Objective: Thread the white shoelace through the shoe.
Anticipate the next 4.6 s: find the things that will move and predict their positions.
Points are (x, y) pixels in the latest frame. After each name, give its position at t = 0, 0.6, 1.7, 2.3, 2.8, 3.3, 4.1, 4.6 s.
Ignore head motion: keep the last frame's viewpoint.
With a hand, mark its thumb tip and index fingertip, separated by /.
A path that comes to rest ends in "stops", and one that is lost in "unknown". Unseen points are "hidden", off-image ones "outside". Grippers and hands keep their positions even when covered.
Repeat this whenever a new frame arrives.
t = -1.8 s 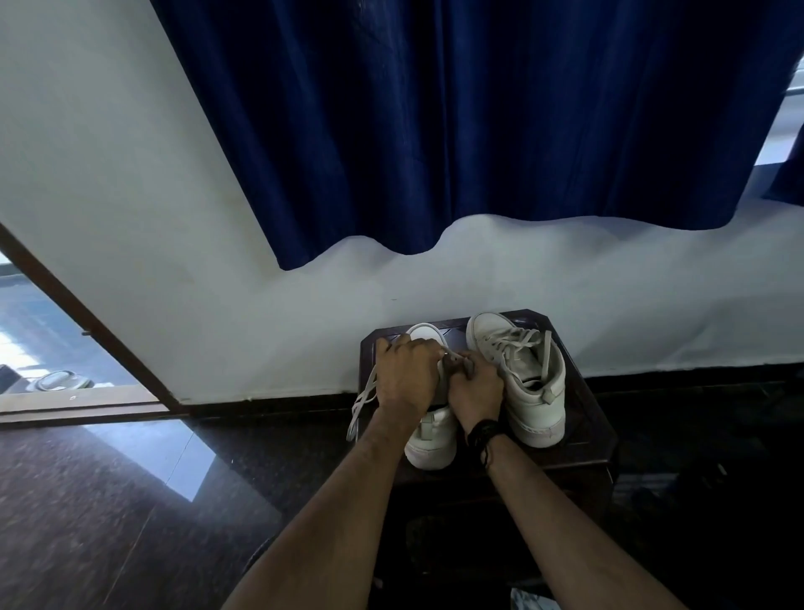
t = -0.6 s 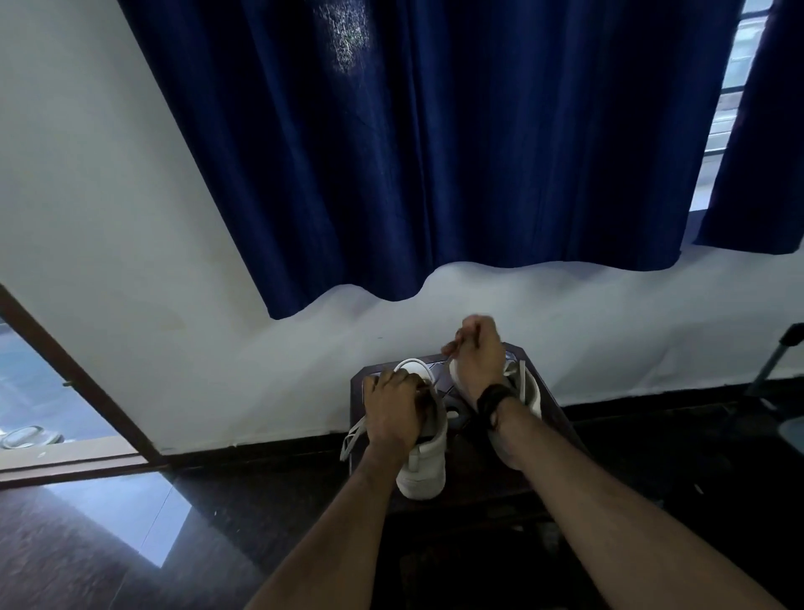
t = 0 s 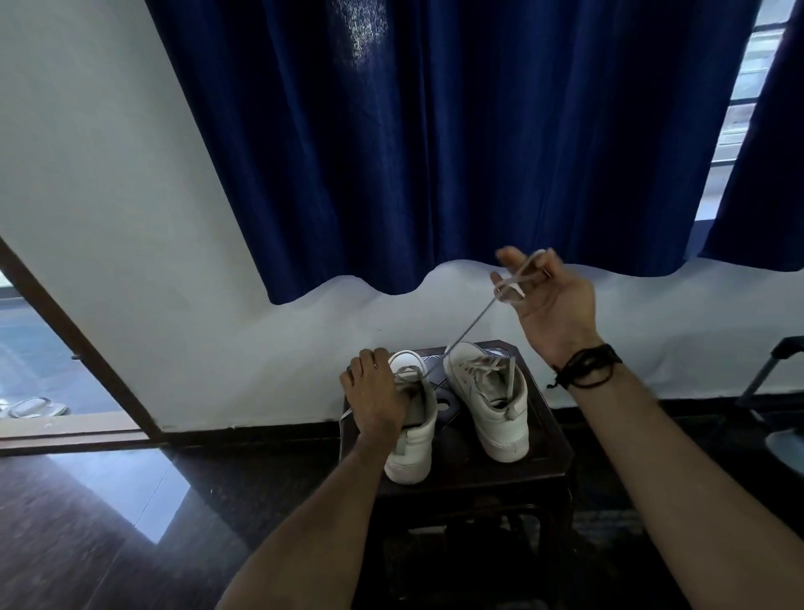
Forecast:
white shoelace: (484, 312) (421, 378) (434, 388) (400, 380) (359, 381) (361, 351) (387, 371) (398, 375)
left hand: (405, 396)/(387, 368) (398, 384)/(380, 369) (407, 383)/(382, 375) (393, 385)/(387, 386) (355, 362)/(352, 381) (316, 362)/(318, 355) (378, 353)/(390, 349) (379, 373)/(393, 375)
right hand: (528, 259)/(532, 266) (440, 397)/(437, 375) (451, 382)/(461, 369) (417, 398)/(420, 384) (424, 404)/(421, 374) (406, 335)/(400, 361) (400, 365)/(400, 373) (417, 388)/(425, 391)

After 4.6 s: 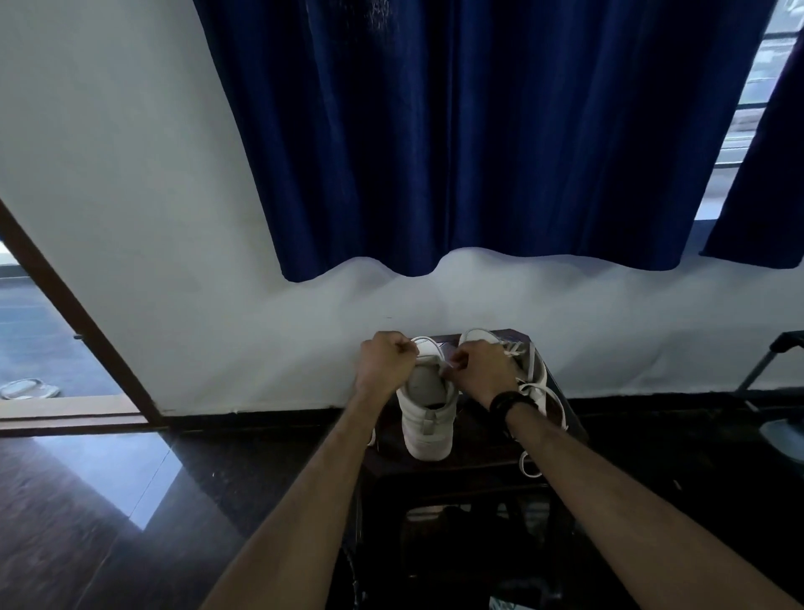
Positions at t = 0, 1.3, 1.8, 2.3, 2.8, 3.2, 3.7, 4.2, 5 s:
white shoelace: (425, 356) (441, 367) (444, 368) (451, 365) (447, 363) (457, 363) (524, 321) (477, 376) (471, 377)
left hand: (406, 354)/(419, 356) (430, 366)/(427, 381) (433, 370)/(430, 384) (432, 373)/(431, 382) (434, 376)/(430, 381) (428, 371)/(424, 372) (414, 373)/(415, 365) (409, 365)/(401, 353) (407, 367)/(401, 358)
right hand: (443, 369)/(451, 373) (460, 384)/(451, 370) (454, 382)/(448, 372) (448, 362)/(442, 370) (461, 360)/(468, 357) (483, 329)/(472, 322) (547, 272)/(552, 291) (494, 347)/(492, 353) (478, 394)/(485, 420)

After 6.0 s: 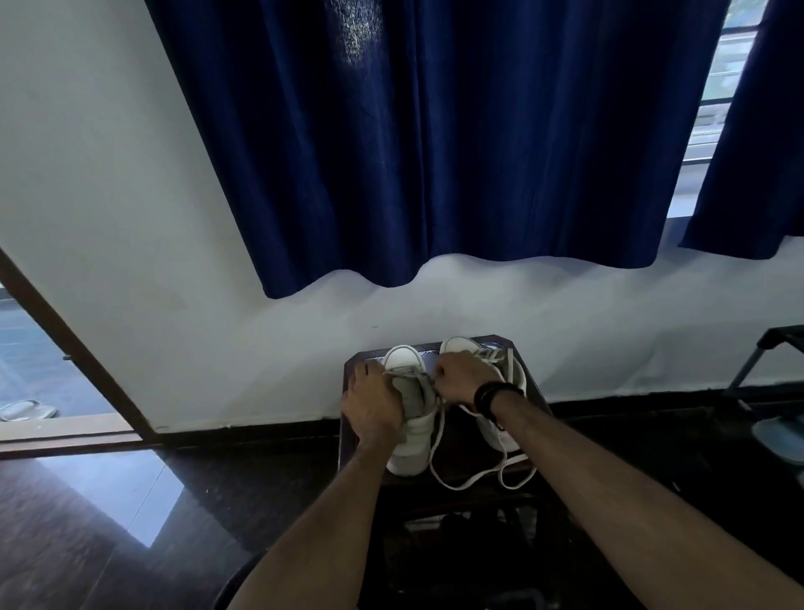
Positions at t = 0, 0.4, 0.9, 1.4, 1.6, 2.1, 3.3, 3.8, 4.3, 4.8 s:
white shoelace: (438, 415) (442, 373) (434, 352) (420, 367) (395, 360) (386, 370) (379, 379) (376, 376) (365, 387) (366, 378)
left hand: (384, 380)/(380, 368) (384, 384)/(383, 372) (428, 341)/(448, 375) (413, 354)/(409, 364) (410, 348)/(400, 357) (380, 382)/(379, 393) (378, 384)/(383, 384) (378, 384)/(383, 384) (366, 397)/(362, 408) (359, 386)/(365, 365)
right hand: (436, 375)/(442, 382) (442, 331)/(444, 353) (450, 276)/(427, 282) (428, 368)/(412, 335) (401, 363)/(389, 357) (398, 361)/(392, 360) (392, 373)/(394, 370) (392, 371)/(394, 365) (404, 396)/(403, 388) (402, 389)/(408, 380)

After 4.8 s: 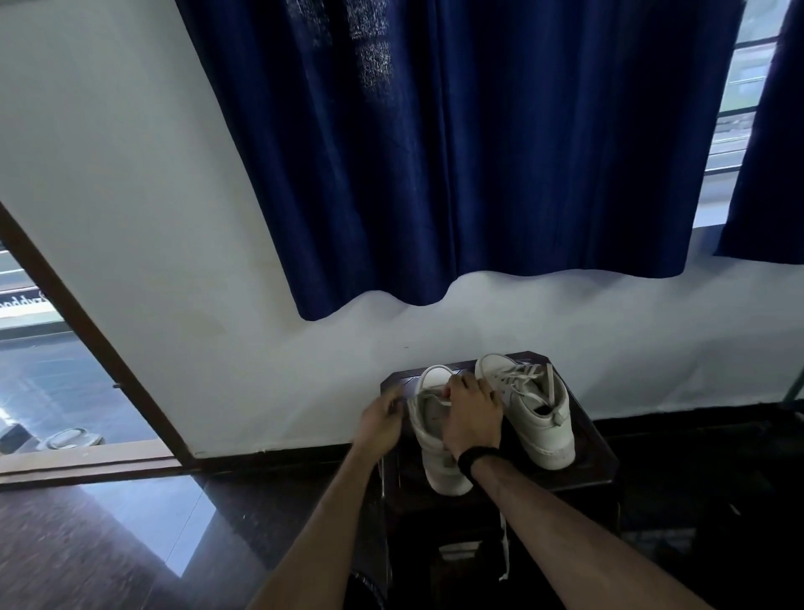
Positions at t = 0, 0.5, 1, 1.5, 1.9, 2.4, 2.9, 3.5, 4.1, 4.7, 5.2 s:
white shoelace: (406, 397) (384, 408) (402, 403) (437, 390) (473, 399) (461, 398) (429, 384) (436, 378) (427, 395) (424, 400) (421, 399)
left hand: (400, 405)/(404, 384) (347, 424)/(350, 427) (381, 418)/(393, 411) (400, 389)/(414, 403) (410, 389)/(404, 393) (431, 394)/(434, 415) (438, 374)/(427, 395) (415, 407)/(424, 404) stops
right hand: (443, 407)/(448, 399) (465, 414)/(459, 383) (463, 415)/(463, 385) (462, 401)/(475, 396) (482, 370)/(470, 397) (512, 353)/(493, 357) (436, 386)/(428, 389) (453, 375)/(443, 381) (437, 392)/(438, 393) (437, 397)/(440, 399) (433, 392)/(439, 391)

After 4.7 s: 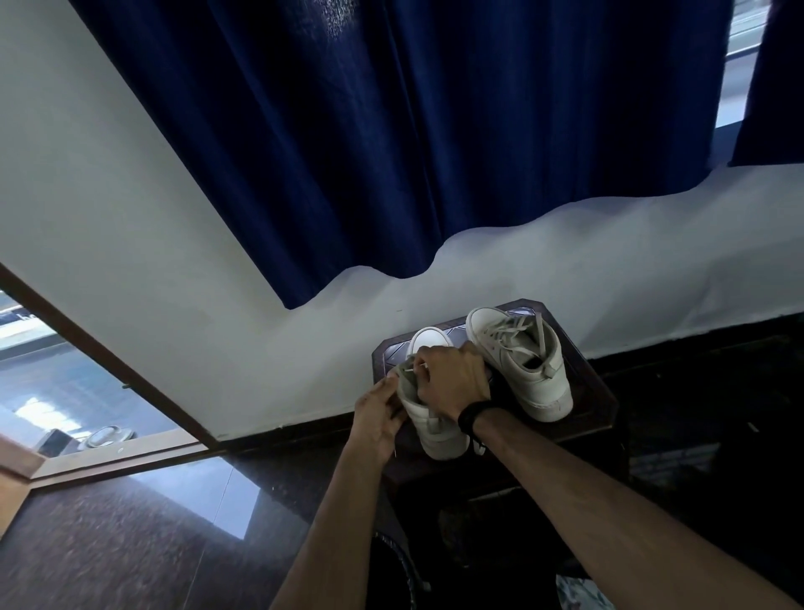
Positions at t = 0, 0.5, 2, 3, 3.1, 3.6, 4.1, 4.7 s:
white shoelace: (410, 369) (407, 368) (378, 389) (369, 399) (362, 403) (382, 400) (386, 409) (365, 388)
left hand: (401, 379)/(409, 373) (402, 379)/(409, 376) (372, 389)/(379, 388) (349, 395)/(363, 394) (335, 399)/(333, 408) (387, 412)/(398, 414) (370, 395)/(369, 394) (359, 322)/(374, 337)
right hand: (422, 364)/(427, 364) (415, 359)/(424, 357) (450, 365)/(438, 333) (444, 365)/(470, 348) (447, 365)/(471, 351) (459, 376)/(463, 365) (458, 377)/(462, 364) (444, 373)/(448, 344)

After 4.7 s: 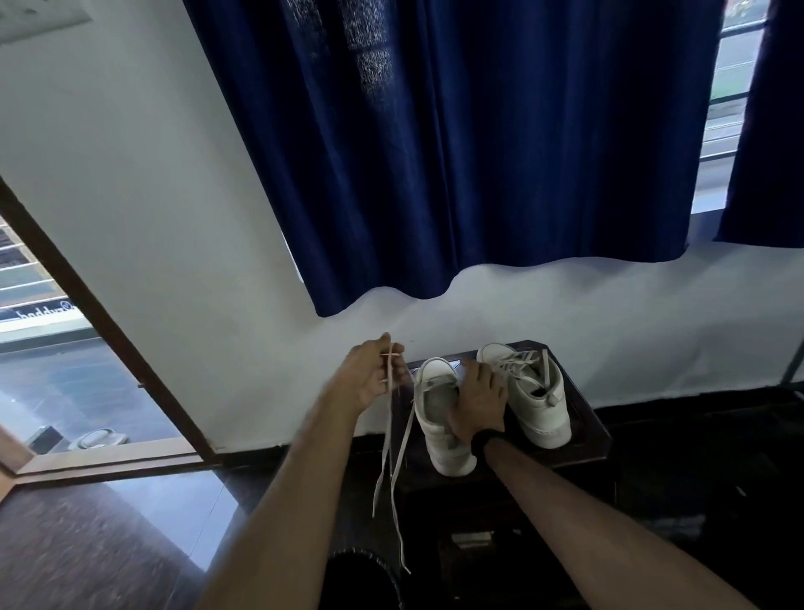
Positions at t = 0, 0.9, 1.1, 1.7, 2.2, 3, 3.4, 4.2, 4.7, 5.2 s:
white shoelace: (391, 396) (451, 374) (450, 361) (441, 378) (456, 382) (464, 385) (463, 380) (492, 343) (488, 387) (481, 380)
left hand: (392, 338)/(404, 352) (468, 352)/(468, 373) (433, 366)/(434, 377) (421, 378)/(427, 382) (444, 378)/(443, 389) (452, 384)/(448, 389) (449, 387)/(451, 397) (434, 412)/(416, 376) (424, 400)/(418, 390) (425, 400)/(412, 387)
right hand: (458, 393)/(464, 368) (461, 361)/(461, 369) (490, 363)/(487, 373) (457, 385)/(468, 391) (472, 390)/(466, 390) (471, 386)/(462, 386) (466, 380)/(464, 392) (523, 320)/(512, 332) (501, 396)/(510, 378) (500, 374)/(501, 388)

